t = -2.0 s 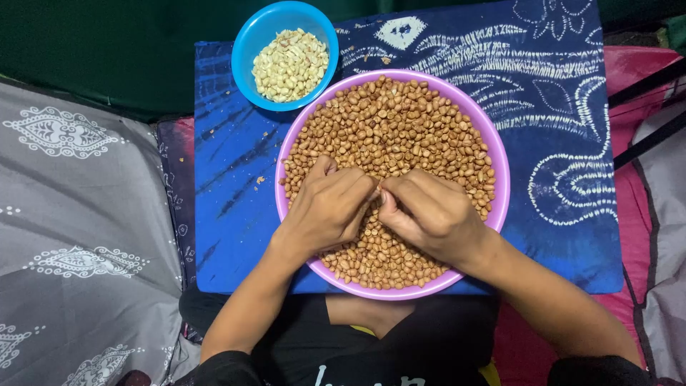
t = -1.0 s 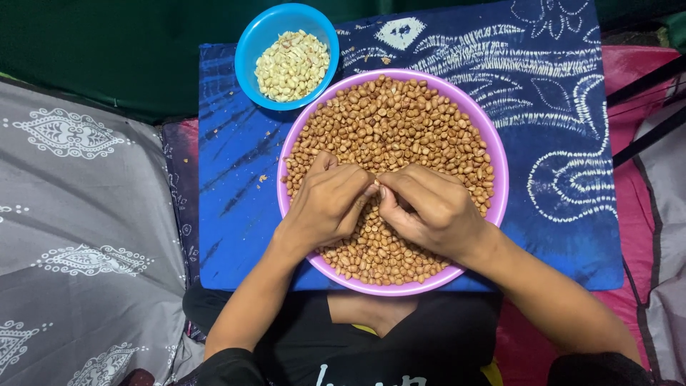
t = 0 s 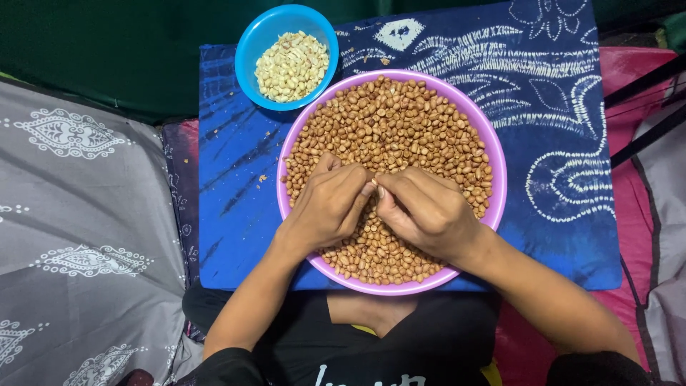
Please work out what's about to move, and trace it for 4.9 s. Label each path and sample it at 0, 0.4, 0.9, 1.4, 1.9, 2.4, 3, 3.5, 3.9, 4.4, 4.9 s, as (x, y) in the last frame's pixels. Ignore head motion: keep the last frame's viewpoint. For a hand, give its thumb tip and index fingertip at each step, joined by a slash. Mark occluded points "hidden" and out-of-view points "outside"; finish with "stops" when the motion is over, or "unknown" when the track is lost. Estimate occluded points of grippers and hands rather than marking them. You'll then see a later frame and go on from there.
right hand: (383, 186)/(374, 184) (385, 184)/(378, 183) (385, 183)/(380, 183) (384, 184)/(379, 182) (398, 182)/(379, 175) (386, 181)/(379, 175) (386, 184)/(377, 182) (384, 181)/(381, 178) (382, 182)/(377, 175) (384, 181)/(381, 178) (380, 178)/(376, 175)

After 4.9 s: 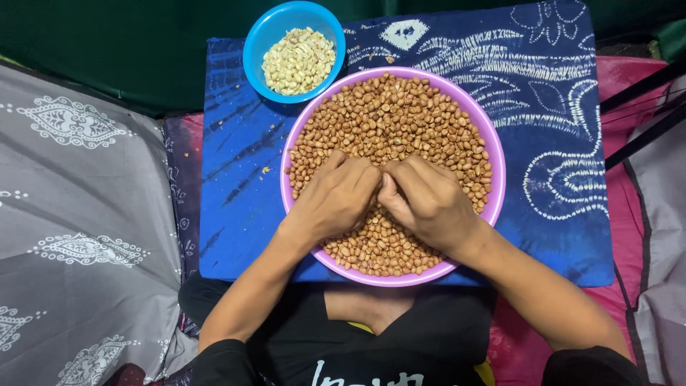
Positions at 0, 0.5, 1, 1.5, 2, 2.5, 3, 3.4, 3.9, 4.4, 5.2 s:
right hand: (385, 174)/(382, 172) (388, 168)/(382, 166) (392, 170)/(384, 170) (394, 169)/(411, 177) (391, 171)/(386, 171) (393, 169)/(387, 166) (392, 172)/(384, 169) (391, 171)/(383, 167) (388, 173)/(384, 168) (391, 175)/(382, 166) (408, 172)/(399, 175)

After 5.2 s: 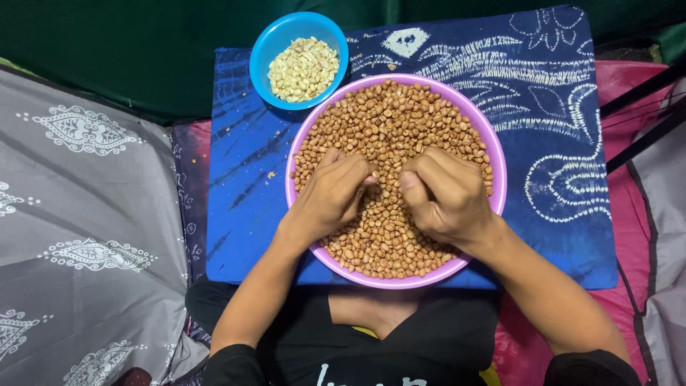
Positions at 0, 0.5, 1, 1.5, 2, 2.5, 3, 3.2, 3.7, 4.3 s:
left hand: (375, 176)/(374, 179) (380, 181)/(375, 183) (378, 182)/(375, 180) (375, 176)/(374, 171) (367, 168)/(379, 158) (373, 171)/(378, 166) (376, 176)/(385, 169) (376, 174)/(389, 167) (367, 170)/(379, 159) (371, 173)/(377, 168)
right hand: (406, 172)/(397, 175) (390, 179)/(388, 177) (389, 181)/(386, 176) (395, 171)/(395, 176) (391, 172)/(386, 168) (386, 172)/(382, 171) (386, 176)/(383, 167) (394, 168)/(390, 165) (385, 176)/(383, 169) (387, 176)/(382, 174)

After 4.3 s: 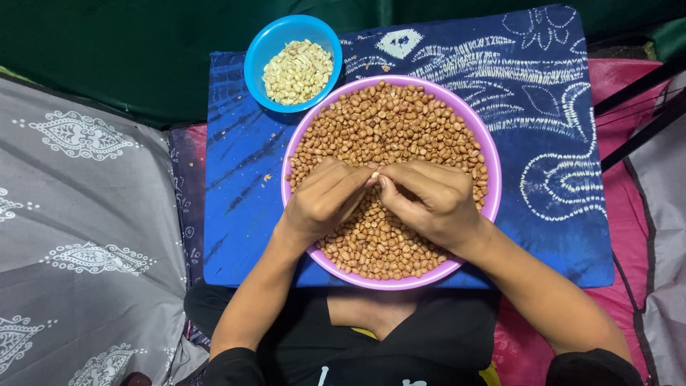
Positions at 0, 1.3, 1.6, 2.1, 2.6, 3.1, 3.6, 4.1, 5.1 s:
peanut: (375, 175) (376, 176) (378, 177) (378, 175) (377, 183) (319, 164) (320, 152) hidden hidden
left hand: (370, 176)/(376, 171) (371, 183)/(378, 177) (369, 181)/(380, 177) (370, 179)/(381, 174) (372, 185)/(380, 180) (315, 168)/(317, 161) (311, 158)/(319, 158) (313, 232)/(314, 225) (350, 193)/(370, 165)
right hand: (386, 178)/(381, 177) (389, 173)/(380, 176) (386, 178)/(379, 174) (393, 175)/(376, 166) (383, 182)/(376, 172) (332, 172)/(320, 157) (332, 159)/(329, 156) (402, 193)/(418, 208) (401, 187)/(376, 159)

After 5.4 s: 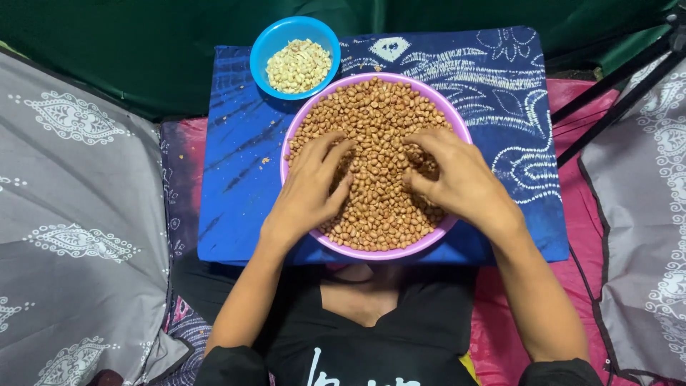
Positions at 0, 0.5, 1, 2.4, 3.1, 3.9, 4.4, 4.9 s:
left hand: (347, 181)/(352, 143) (353, 186)/(363, 141) (338, 176)/(363, 147) (360, 182)/(365, 147) (367, 189)/(367, 155) (380, 156)/(379, 152) (377, 155)/(382, 146) (374, 151)/(385, 133)
right hand: (409, 178)/(405, 140) (379, 197)/(383, 140) (407, 180)/(378, 148) (392, 196)/(384, 142) (398, 172)/(395, 158) (402, 172)/(399, 159) (399, 167)/(408, 156) (391, 145)/(390, 139)

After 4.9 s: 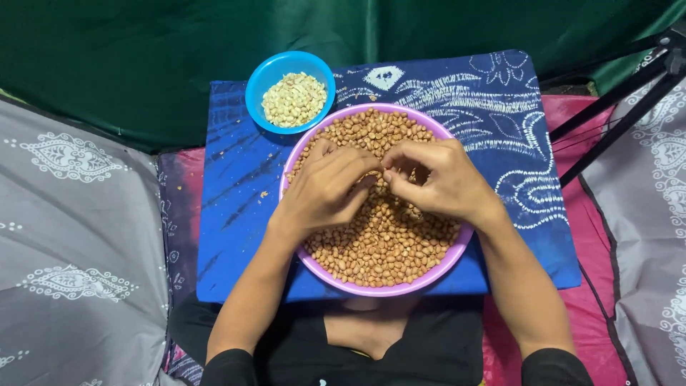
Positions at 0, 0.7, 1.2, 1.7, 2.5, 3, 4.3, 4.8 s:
left hand: (371, 180)/(382, 163) (367, 171)/(369, 164) (369, 171)/(362, 179) (371, 165)/(361, 177) (373, 177)/(375, 173) (367, 172)/(371, 167) (366, 167)/(376, 166) (362, 168)/(371, 160)
right hand: (389, 174)/(387, 168) (387, 170)/(376, 169) (382, 176)/(384, 174) (381, 171)/(382, 174) (387, 179)/(384, 186) (382, 174)/(380, 172) (387, 164)/(382, 163) (377, 165)/(372, 160)

